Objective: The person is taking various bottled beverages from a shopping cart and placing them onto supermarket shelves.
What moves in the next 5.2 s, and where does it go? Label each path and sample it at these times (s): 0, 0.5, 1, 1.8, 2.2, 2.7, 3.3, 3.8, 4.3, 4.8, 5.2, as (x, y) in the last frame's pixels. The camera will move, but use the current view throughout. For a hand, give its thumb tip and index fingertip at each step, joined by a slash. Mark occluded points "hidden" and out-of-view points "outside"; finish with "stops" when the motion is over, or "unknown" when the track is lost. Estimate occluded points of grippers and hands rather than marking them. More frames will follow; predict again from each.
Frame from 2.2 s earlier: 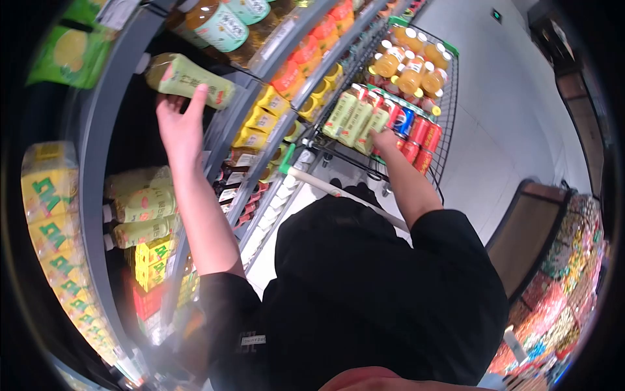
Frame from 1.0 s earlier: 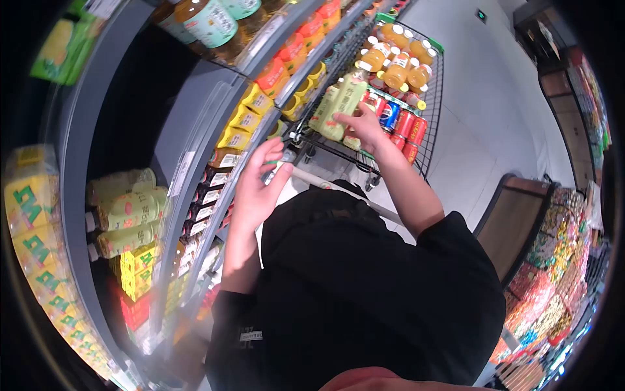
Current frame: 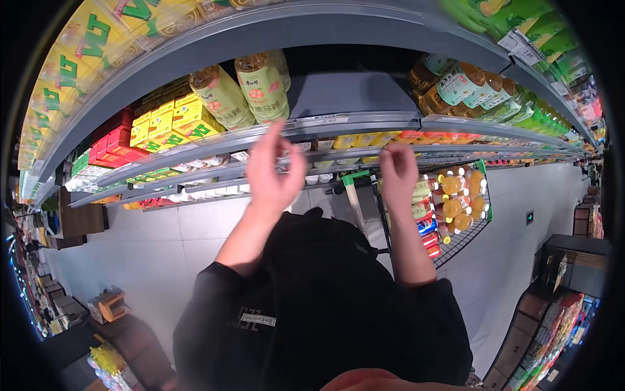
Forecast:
pale green label tea bottle: (262, 88) (263, 83) (317, 149) (411, 211) (408, 206) stops
pale green label tea bottle: (222, 97) (218, 94) (221, 119) (351, 202) (374, 218) (426, 237) (419, 230) (419, 230) (419, 230) (419, 230) hidden
pale green label tea bottle: (280, 68) (280, 68) (280, 68) (280, 68) (280, 68) (280, 68) (280, 68) (273, 88) (395, 222) (423, 228) (413, 220)
left hand: (296, 149)/(278, 116) (236, 109)/(201, 91) (236, 124)/(200, 103) (357, 188)/(362, 181) (379, 203)/(384, 202) (392, 194)/(399, 185) (270, 87)/(241, 72) (296, 98)/(273, 73) (398, 246)/(411, 213) (411, 212)/(418, 197) (429, 145)/(432, 124)
right hand: (382, 152)/(385, 151) (255, 112)/(281, 86) (311, 157)/(351, 120) (413, 207)/(409, 219) (410, 226)/(404, 224) (422, 234)/(421, 233) (413, 227)/(408, 230) (427, 245)/(427, 245) (398, 260)/(428, 240) (422, 234)/(426, 233) (411, 220)/(422, 232)

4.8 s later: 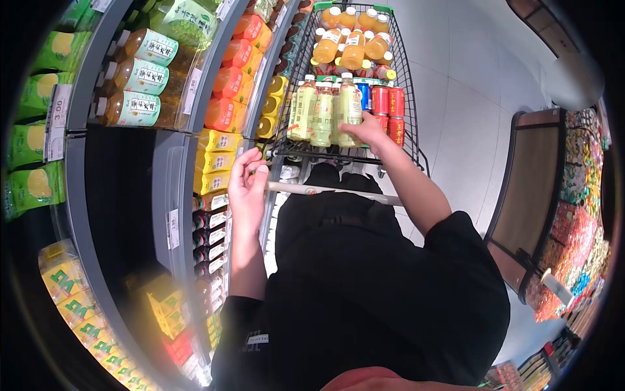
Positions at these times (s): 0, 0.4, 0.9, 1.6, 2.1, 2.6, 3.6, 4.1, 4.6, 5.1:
pale green label tea bottle: (349, 112) (347, 113) (350, 97) stops
amber tea bottle with mint label: (137, 109) (137, 109) (139, 112) (282, 74) (379, 94) (374, 93) (374, 93) hidden hidden hidden
amber tea bottle with mint label: (145, 77) (145, 77) (145, 77) (145, 77) (145, 77) (143, 82) (332, 81) (379, 90) (369, 92) (369, 92)
left hand: (264, 166)/(255, 150) (188, 141)/(169, 135) (156, 104)/(129, 118) (266, 83)/(239, 56) (147, 89)/(124, 87) (155, 74)/(127, 80) (255, 77)/(245, 55) (192, 89)/(185, 76) (165, 51)/(142, 55) (182, 69)/(142, 71)
right hand: (340, 128)/(349, 116) (334, 124)/(357, 112) (344, 107)/(350, 95) (278, 99)/(287, 65) (367, 103)/(368, 107) (373, 104)/(378, 104) (315, 100)/(325, 83) (367, 97)/(381, 99) (371, 98)/(377, 101) (334, 96)/(337, 93)

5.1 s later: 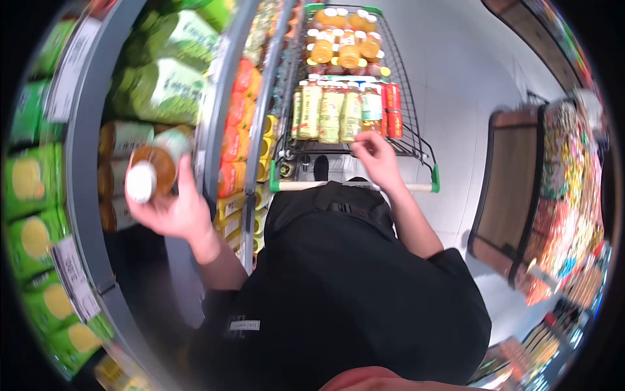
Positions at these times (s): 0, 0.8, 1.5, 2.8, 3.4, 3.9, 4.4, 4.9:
amber tea bottle with mint label: (161, 161) (388, 96) (390, 112) (443, 164) hidden hidden hidden hidden
amber tea bottle with mint label: (119, 212) (119, 212) (119, 212) (343, 241) (397, 104) (386, 103) stops
amber tea bottle with mint label: (115, 177) (115, 177) (115, 177) (115, 177) (115, 177) (130, 181) (157, 206) (399, 170)
left hand: (184, 159)/(131, 176) (247, 178)/(234, 157) (139, 231)/(119, 240) (348, 259)/(316, 223) (155, 176)/(130, 193) (145, 169)/(125, 188) (167, 195)/(141, 214) (388, 186)/(360, 161)
right hand: (353, 147)/(354, 141) (377, 114)/(383, 106) (390, 123)/(393, 122) (356, 262)/(344, 218) (392, 111)/(396, 114) (389, 113)/(395, 113) (389, 117)/(388, 115) (409, 187)/(406, 145)

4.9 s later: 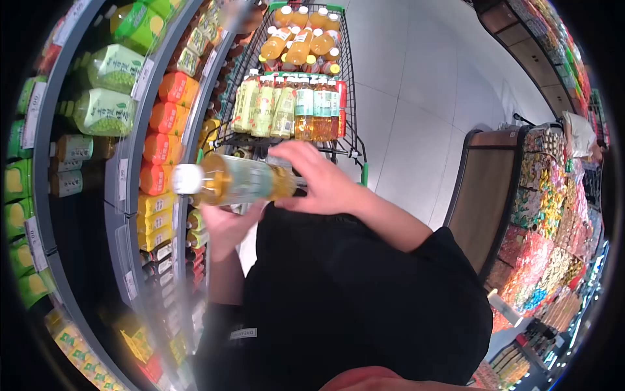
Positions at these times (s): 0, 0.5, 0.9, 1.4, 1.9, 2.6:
amber tea bottle with mint label: (242, 181) (333, 121) (337, 116) (331, 116) (331, 116) hidden
amber tea bottle with mint label: (80, 148) (80, 148) (80, 148) (83, 149) (102, 193) (326, 106)
left hand: (259, 197)/(230, 169) (207, 190)/(191, 173) (102, 183)/(90, 182) (87, 139)/(71, 156) (115, 191)/(82, 200) (233, 168)/(228, 149)
right hand: (282, 200)/(274, 153) (322, 136)/(331, 130) (333, 120)/(353, 122) (330, 128)/(347, 129) (323, 132)/(328, 130) (310, 121)/(324, 114)

